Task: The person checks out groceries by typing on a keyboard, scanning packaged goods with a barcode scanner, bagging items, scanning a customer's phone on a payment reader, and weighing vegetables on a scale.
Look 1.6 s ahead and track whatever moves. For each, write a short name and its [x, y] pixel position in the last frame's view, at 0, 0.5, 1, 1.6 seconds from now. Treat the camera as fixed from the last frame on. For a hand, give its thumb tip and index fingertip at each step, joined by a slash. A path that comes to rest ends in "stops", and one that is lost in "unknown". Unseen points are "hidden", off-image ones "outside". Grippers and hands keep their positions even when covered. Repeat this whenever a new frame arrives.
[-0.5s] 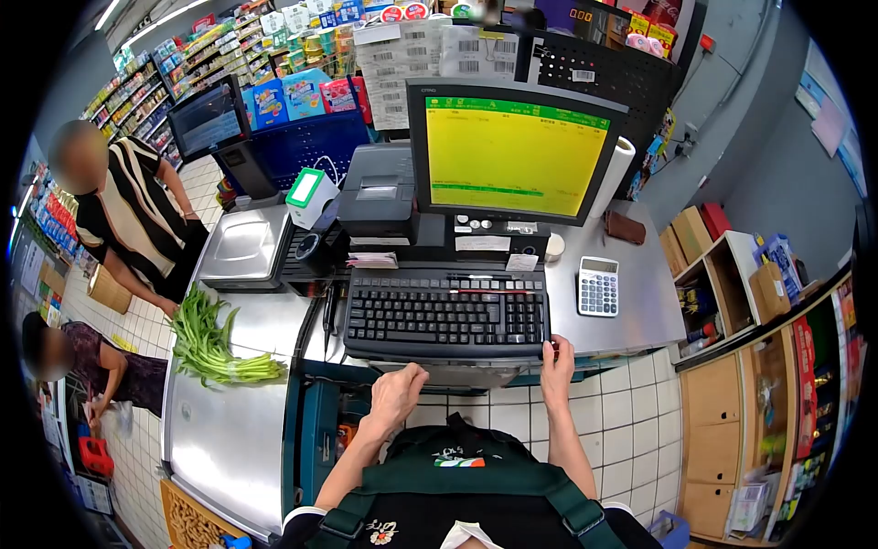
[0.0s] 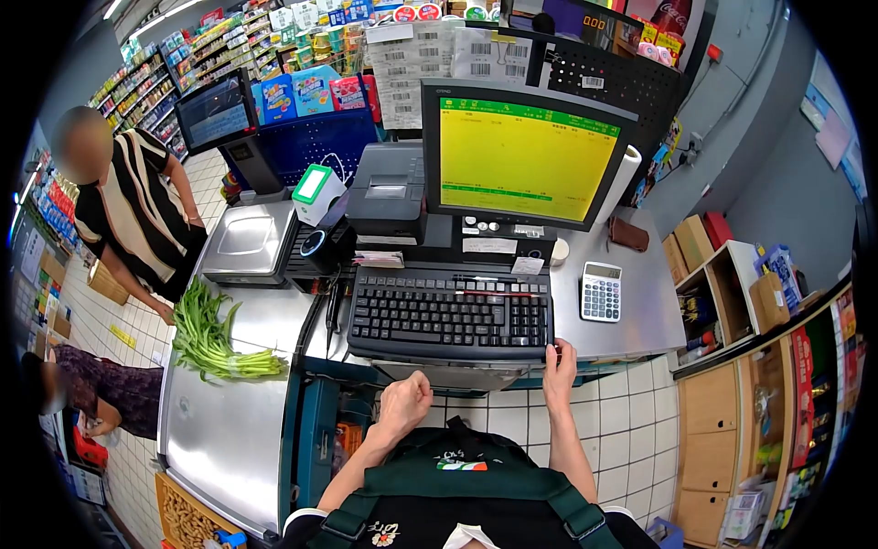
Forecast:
left hand: [430, 392]/[422, 392] [428, 378]/[426, 382] [423, 370]/[425, 376] [415, 365]/[421, 362]

